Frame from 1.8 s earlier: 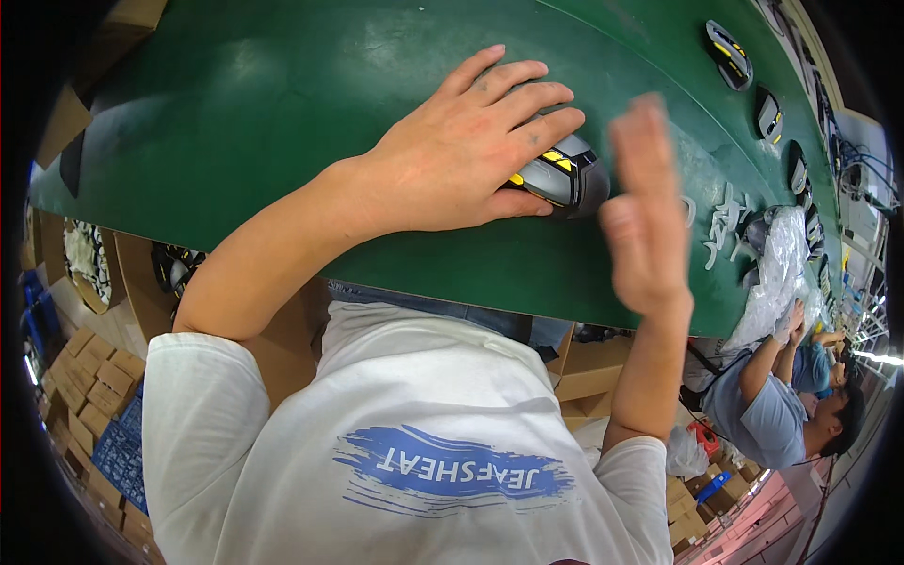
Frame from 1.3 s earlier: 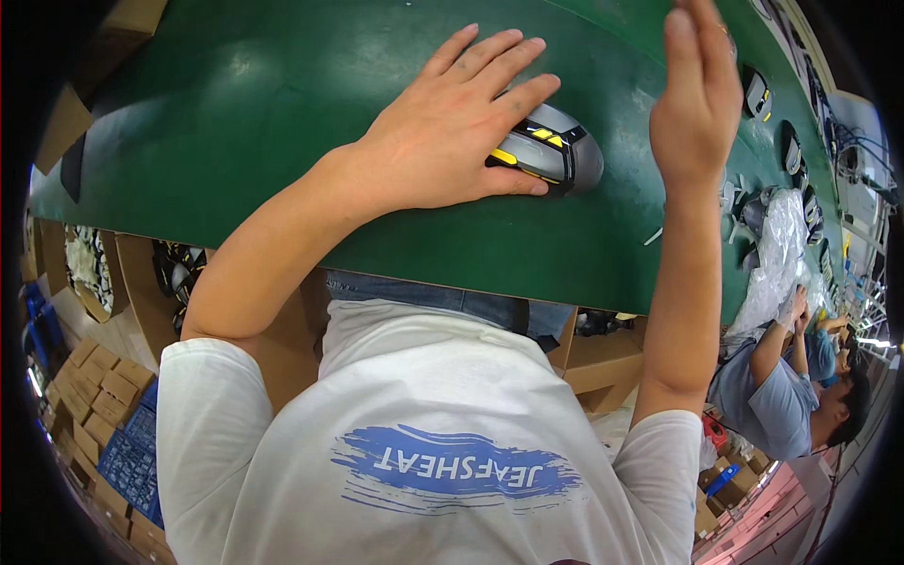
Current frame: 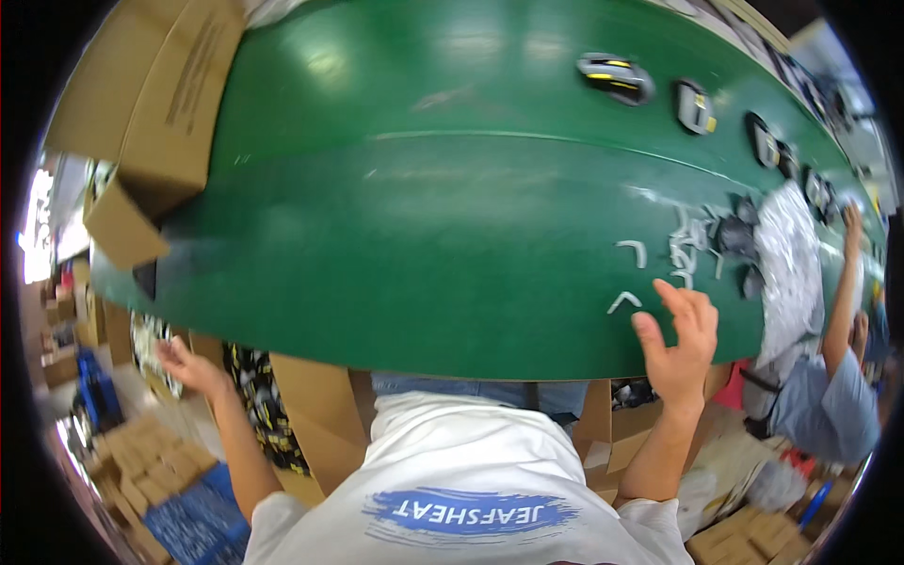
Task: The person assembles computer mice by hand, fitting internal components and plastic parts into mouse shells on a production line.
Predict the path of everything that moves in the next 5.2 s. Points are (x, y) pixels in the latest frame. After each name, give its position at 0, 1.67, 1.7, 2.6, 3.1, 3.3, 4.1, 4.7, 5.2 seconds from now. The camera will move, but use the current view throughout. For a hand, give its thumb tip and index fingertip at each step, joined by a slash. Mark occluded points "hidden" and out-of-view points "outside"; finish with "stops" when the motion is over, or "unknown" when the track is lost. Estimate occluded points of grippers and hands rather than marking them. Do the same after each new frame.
gray and black mouse shell with yellow accents: (616, 78) (635, 72) (607, 63) hidden hidden hidden hidden hidden hidden
gray and black mouse shell with yellow accents: (694, 107) (694, 107) (694, 107) (694, 107) (694, 107) (751, 137) (612, 101) (481, 304) (483, 303)
translucent curved plastic strip: (623, 298) (640, 299) (641, 297) (682, 272) (637, 303) (638, 293) (641, 301) (490, 307) (498, 312)
left hand: (174, 340)/(163, 337) (638, 83)/(581, 48) (612, 79)/(554, 41) (218, 364)/(201, 366) (581, 134)/(589, 105) (767, 128)/(740, 82) (606, 119)/(636, 70) (465, 335)/(491, 266) (500, 339)/(498, 259)
right hand: (632, 316)/(655, 283) (640, 294)/(642, 288) (648, 296)/(650, 290) (699, 282)/(704, 265) (631, 310)/(640, 304) (626, 312)/(638, 309) (643, 299)/(646, 294) (516, 305)/(508, 293) (527, 322)/(511, 309)

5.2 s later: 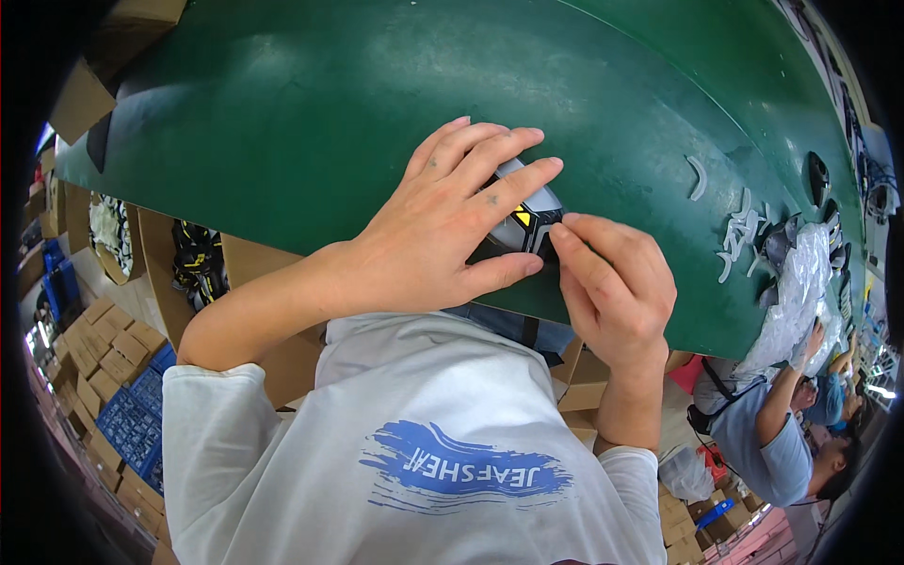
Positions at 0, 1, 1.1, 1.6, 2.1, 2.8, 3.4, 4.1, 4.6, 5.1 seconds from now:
gray and black mouse shell with yellow accents: (520, 212) (521, 231) (530, 230) (549, 229) (554, 211) (567, 216) (563, 214) (556, 215) (542, 209) (535, 211)
gray curved mouse rear cover: (770, 295) (770, 295) (770, 295) (770, 295) (760, 303) (624, 283) (639, 255) (590, 219) (599, 216) (609, 208)
left hand: (524, 262)/(555, 163) (515, 263)/(566, 174) (526, 269)/(570, 177) (528, 251)/(568, 186) (505, 231)/(546, 143) (523, 234)/(568, 147) (519, 232)/(572, 162) (527, 234)/(585, 166) (528, 225)/(557, 137) (530, 234)/(536, 133)
right hand: (564, 252)/(557, 232) (572, 276)/(544, 233) (582, 268)/(557, 221) (586, 258)/(565, 215) (760, 292)/(776, 291) (649, 294)/(643, 235) (617, 267)/(655, 224) (576, 248)/(586, 191) (654, 184)/(694, 111) (632, 113)/(593, 73)

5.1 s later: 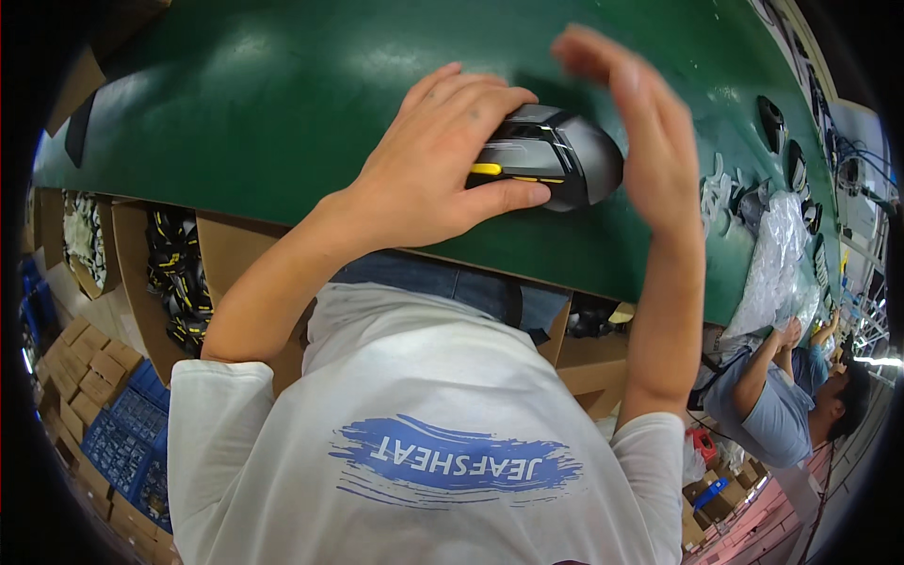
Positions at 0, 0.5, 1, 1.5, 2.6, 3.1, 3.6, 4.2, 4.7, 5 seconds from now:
gray and black mouse shell with yellow accents: (537, 158) (562, 178) (559, 217) (558, 234) (523, 244) (514, 257) (525, 227) (523, 270) (477, 326) (449, 360)
gray curved mouse rear cover: (600, 162) (653, 198) hidden hidden (578, 265) (582, 254) (586, 243) (561, 279) (516, 337) (526, 332)
left hand: (524, 194)/(528, 98) (578, 185)/(569, 134) (557, 207)/(555, 167) (556, 208)/(553, 194) (534, 323)/(547, 204) (545, 268)/(544, 219) (517, 145)/(544, 210) (512, 329)/(561, 203) (482, 365)/(484, 302) (438, 418)/(439, 382)
right hand: (619, 74)/(580, 45) (587, 185)/(594, 140) (570, 197)/(586, 173) (557, 217)/(572, 193) (527, 266)/(572, 260) (532, 258)/(561, 245) (550, 271)/(591, 179) (561, 284)/(556, 274) (498, 359)/(506, 332) (458, 417)/(475, 395)

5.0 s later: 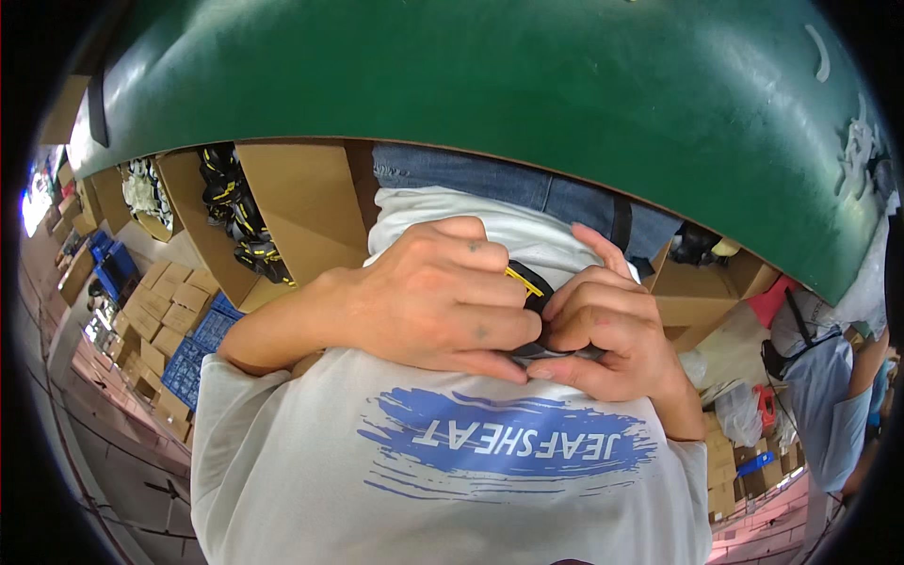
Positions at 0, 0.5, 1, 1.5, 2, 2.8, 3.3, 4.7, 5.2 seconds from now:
gray and black mouse shell with yellow accents: (528, 297) (533, 302) (621, 237) (666, 2) (689, 23) (688, 16) outside (669, 108) (656, 105)
gray curved mouse rear cover: (636, 278) (667, 273) (704, 266) (730, 25) (741, 35) (785, 61) hidden (551, 42) (520, 54)
yellow two-pronged button insert: (660, 8) (660, 8) (660, 8) hidden hidden hidden (643, 44) (741, 129) (789, 196)
left hand: (508, 370)/(513, 327) (509, 361)/(536, 324) (574, 227)/(655, 149) (650, 54)/outside (642, 63)/outside (709, 61)/outside outside (616, 249)/outside (601, 263)/outside
right hand: (532, 371)/(557, 346) (547, 350)/(562, 338) (751, 224)/(700, 230) unknown

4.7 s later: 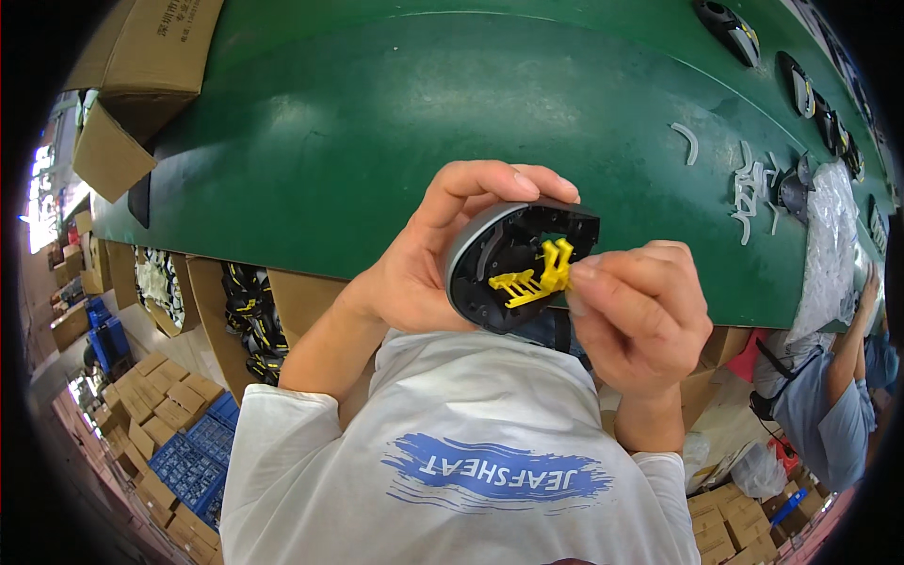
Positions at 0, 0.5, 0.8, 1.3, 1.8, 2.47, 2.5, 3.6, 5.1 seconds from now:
gray and black mouse shell with yellow accents: (520, 264) (515, 264) (495, 246) (525, 270) (533, 291) (519, 332) (519, 335) (256, 336) hidden
gray and black mouse shell with yellow accents: (727, 31) (727, 31) (727, 31) (727, 31) (727, 31) (727, 31) (727, 31) (727, 31) (615, 74)
translucent curved plastic strip: (689, 140) (689, 140) (689, 140) (689, 140) (689, 140) (689, 140) (689, 140) hidden (654, 191)
gray curved mouse rear cover: (463, 247) (451, 254) (427, 232) (473, 248) (501, 280) (482, 324) (482, 327) hidden hidden
yellow two-pronged button insert: (557, 263) (596, 284) (552, 272) (542, 257) (543, 264) (544, 297) (545, 298) hidden hidden
left hand: (515, 338)/(511, 181) (509, 347)/(503, 183) (504, 330)/(494, 156) (517, 348)/(524, 175) (526, 348)/(544, 216) (519, 373)/(532, 267) (522, 373)/(534, 272) (261, 337)/(247, 329) (519, 87)/(608, 77)
right hand: (565, 286)/(573, 273) (584, 294)/(610, 271) (559, 305)/(576, 268) (549, 291)/(564, 271) (553, 309)/(559, 286) (552, 338)/(548, 307) (553, 344)/(548, 309) (716, 150)/(726, 130) (655, 193)/(660, 183)

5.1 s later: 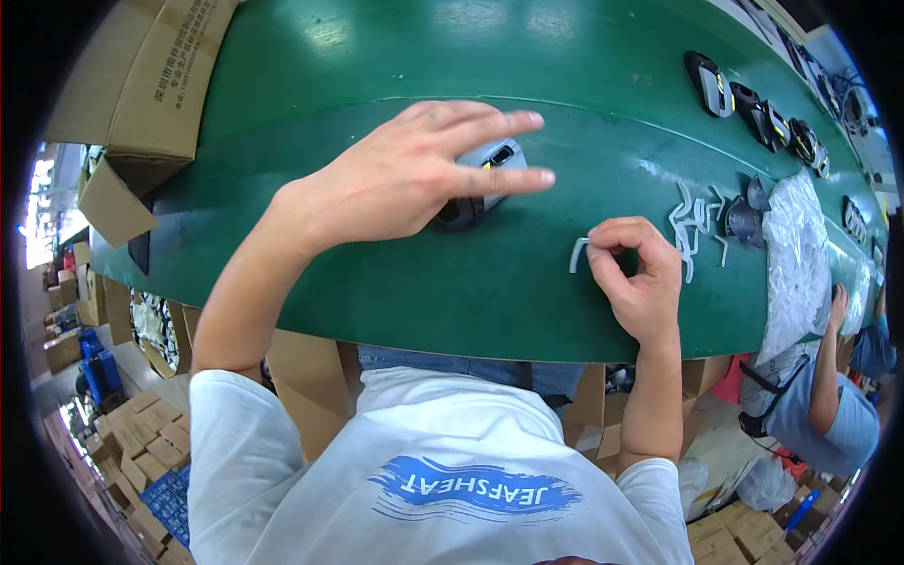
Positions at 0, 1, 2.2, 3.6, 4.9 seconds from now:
gray and black mouse shell with yellow accents: (480, 181) (505, 221) (509, 221) (518, 234) (520, 239)
translucent curved plastic strip: (579, 249) (513, 240) (520, 231) hidden hidden
left hand: (452, 170)/(527, 152) (527, 281)/(530, 188) (525, 262)/(529, 191) (524, 274)/(539, 194) (498, 269)/(527, 204)
right hand: (587, 248)/(590, 238) (548, 248)/(540, 230) (555, 259)/(536, 226) (582, 280)/(536, 250) (685, 267)/(692, 256)

